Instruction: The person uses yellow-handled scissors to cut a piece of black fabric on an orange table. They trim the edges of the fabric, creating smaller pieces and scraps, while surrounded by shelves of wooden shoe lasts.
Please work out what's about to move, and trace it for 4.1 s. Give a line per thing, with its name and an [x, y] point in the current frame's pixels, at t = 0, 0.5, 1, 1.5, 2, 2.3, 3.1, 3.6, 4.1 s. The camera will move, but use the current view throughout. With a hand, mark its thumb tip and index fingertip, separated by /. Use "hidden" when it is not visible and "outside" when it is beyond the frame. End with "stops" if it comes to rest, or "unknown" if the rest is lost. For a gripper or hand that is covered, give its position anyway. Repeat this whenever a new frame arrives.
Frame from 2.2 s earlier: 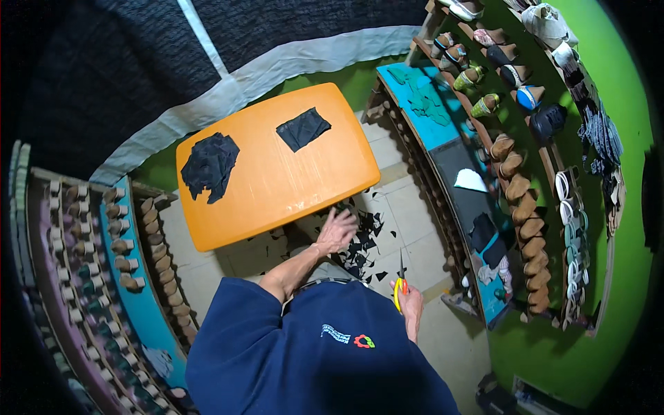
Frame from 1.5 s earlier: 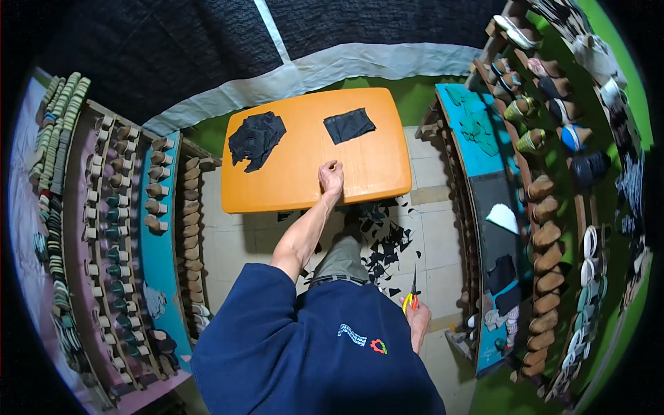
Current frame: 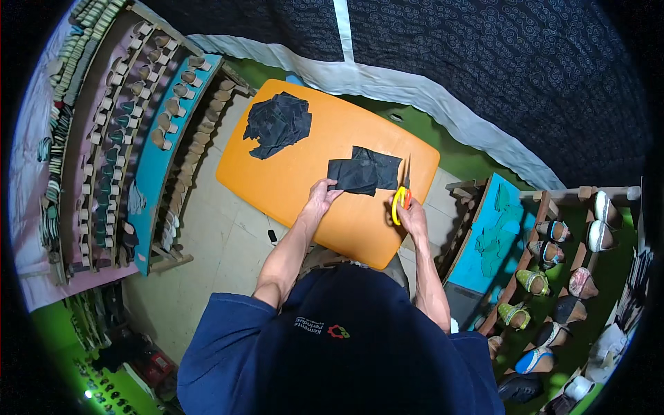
yellow-handled scissors: [403, 191] [401, 193] [421, 174] [380, 178] [370, 169] [388, 166] [394, 165] [388, 169] [347, 213]
black fabric piece: [352, 176] [350, 194] [344, 172] [333, 195] [315, 185] [323, 167] [316, 179] [315, 171] [296, 167]
left hand: [335, 183]/[333, 178] [337, 201]/[340, 187] [330, 182]/[327, 154] [319, 188]/[319, 154] [316, 191]/[324, 173] [318, 178]/[323, 154] [273, 153]/[294, 129] [317, 167]/[334, 153] [302, 163]/[328, 141]
right hand: [390, 200]/[397, 205] [372, 197]/[387, 194] [394, 175]/[402, 180] [346, 201]/[363, 184] [342, 187]/[364, 180] [361, 175]/[380, 177] [352, 173]/[378, 168] [359, 178]/[371, 179] [331, 225]/[345, 234]

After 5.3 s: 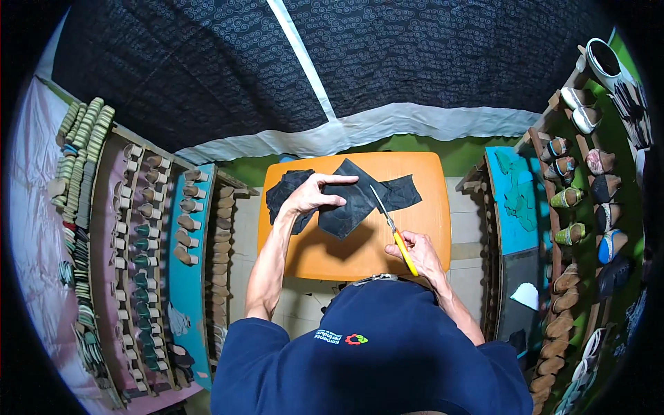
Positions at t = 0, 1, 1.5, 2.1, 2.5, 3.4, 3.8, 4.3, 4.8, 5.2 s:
yellow-handled scissors: [393, 228] [398, 234] [397, 233] [398, 239] [406, 235] [418, 204] [389, 242] [385, 227] stops
black fabric piece: [349, 199] [357, 207] [358, 214] [354, 205] [351, 206] [379, 205] [347, 170] [350, 189] stops
left hand: [344, 205]/[357, 181] [353, 215]/[368, 190] [354, 221]/[372, 196] [353, 213]/[366, 184] [353, 213]/[364, 178] [375, 222]/[363, 197] [360, 182]/[344, 162] [361, 200]/[344, 177] stops
right hand: [384, 248]/[405, 251] [388, 252]/[405, 257] [387, 247]/[402, 254] [397, 247]/[393, 257] [400, 242]/[397, 250] [390, 206]/[404, 205] [382, 255]/[386, 254] [383, 233]/[382, 246] stops

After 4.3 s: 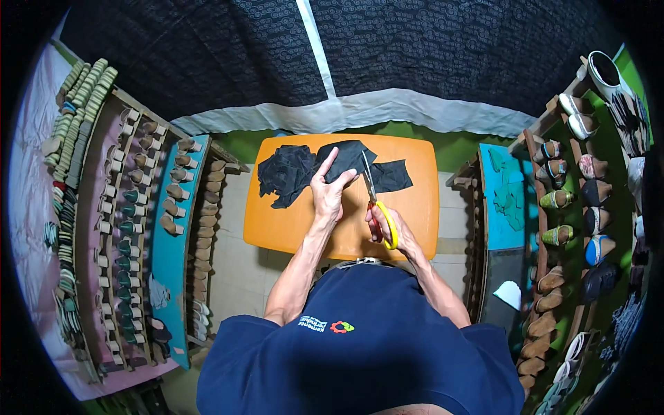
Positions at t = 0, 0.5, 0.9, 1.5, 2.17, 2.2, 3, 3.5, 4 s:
yellow-handled scissors: [376, 202] [374, 197] [376, 198] [374, 194] [380, 193] [380, 193] [383, 193] [380, 222] [383, 214]
black fabric piece: [344, 161] [345, 158] [347, 158] [347, 164] [344, 160] [345, 159] [346, 166] [330, 161] [352, 141]
left hand: [354, 172]/[339, 148] [354, 171]/[337, 147] [354, 168]/[336, 148] [358, 174]/[338, 155] [355, 172]/[338, 149] [355, 172]/[338, 149] [353, 174]/[340, 153] [331, 161]/[327, 142] [354, 161]/[355, 135]
right hand: [373, 207]/[370, 222] [372, 203]/[374, 221] [373, 201]/[372, 220] [373, 196]/[369, 214] [373, 196]/[380, 215] [373, 197]/[380, 215] [377, 198]/[383, 217] [377, 229]/[383, 243] [378, 223]/[379, 232]

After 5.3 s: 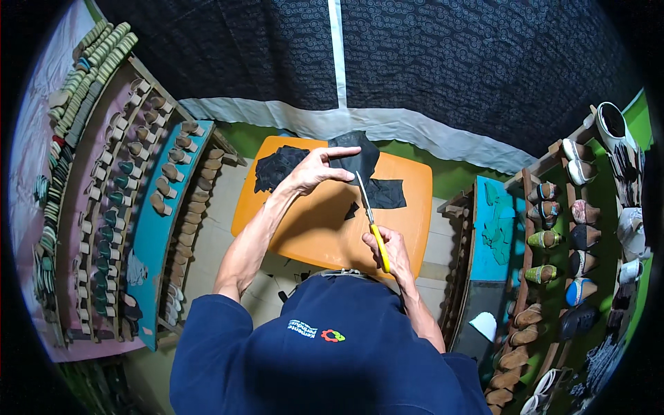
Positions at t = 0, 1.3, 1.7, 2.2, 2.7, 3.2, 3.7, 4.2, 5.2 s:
black fabric piece: [355, 157] [352, 177] [351, 179] [355, 183] [353, 181] [354, 183] [355, 188] [357, 186] [360, 185]
left hand: [349, 183]/[359, 154] [348, 194]/[359, 165] [344, 185]/[357, 165] [344, 193]/[359, 174] [342, 188]/[355, 173] [343, 189]/[357, 172] [344, 196]/[360, 178] [346, 189]/[358, 173] [348, 193]/[357, 172]

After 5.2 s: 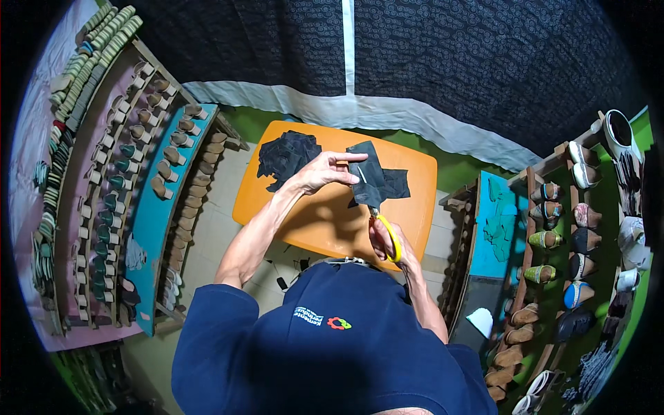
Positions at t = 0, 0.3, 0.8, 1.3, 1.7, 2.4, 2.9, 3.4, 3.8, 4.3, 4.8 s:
black fabric piece: [366, 173] [366, 172] [362, 173] [364, 176] [366, 172] [361, 165] [359, 169] [358, 169] [357, 174] [355, 176] [359, 185]
left hand: [354, 180]/[364, 160] [356, 182]/[364, 157] [352, 175]/[358, 158] [352, 186]/[365, 167] [355, 182]/[364, 162] [355, 178]/[360, 156] [357, 184]/[359, 158] [358, 180]/[355, 154] [358, 186]/[354, 156] [358, 185]/[351, 157] [363, 190]/[355, 165]

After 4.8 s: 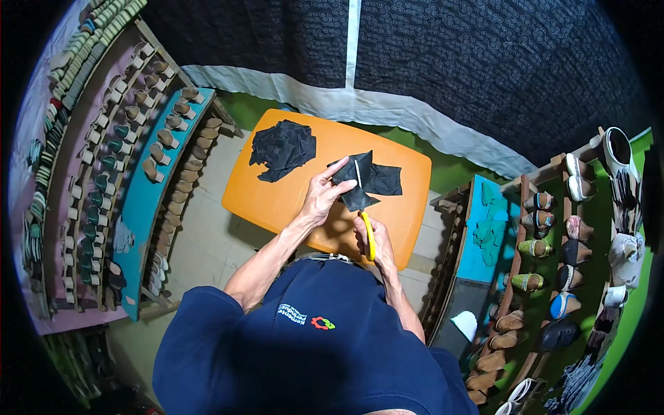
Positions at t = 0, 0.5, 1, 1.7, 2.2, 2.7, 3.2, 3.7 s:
yellow-handled scissors: [363, 211] [366, 209] [372, 236] [395, 200] [392, 190] [360, 212] [360, 205] [360, 203]
black fabric piece: [352, 178] [358, 181] [329, 175] [359, 202] [345, 195] [335, 154] [334, 160] [334, 154]
left hand: [356, 185]/[350, 158] [359, 194]/[355, 168] [330, 178]/[329, 146] [348, 203]/[347, 177] [351, 198]/[352, 185] [350, 166]/[340, 145] stops
right hand: [355, 218]/[357, 232] [356, 213]/[358, 229] [362, 243]/[374, 258] [370, 206]/[380, 206] [362, 199]/[378, 198] [351, 217]/[352, 225] [353, 208]/[354, 224] [354, 208]/[359, 228]

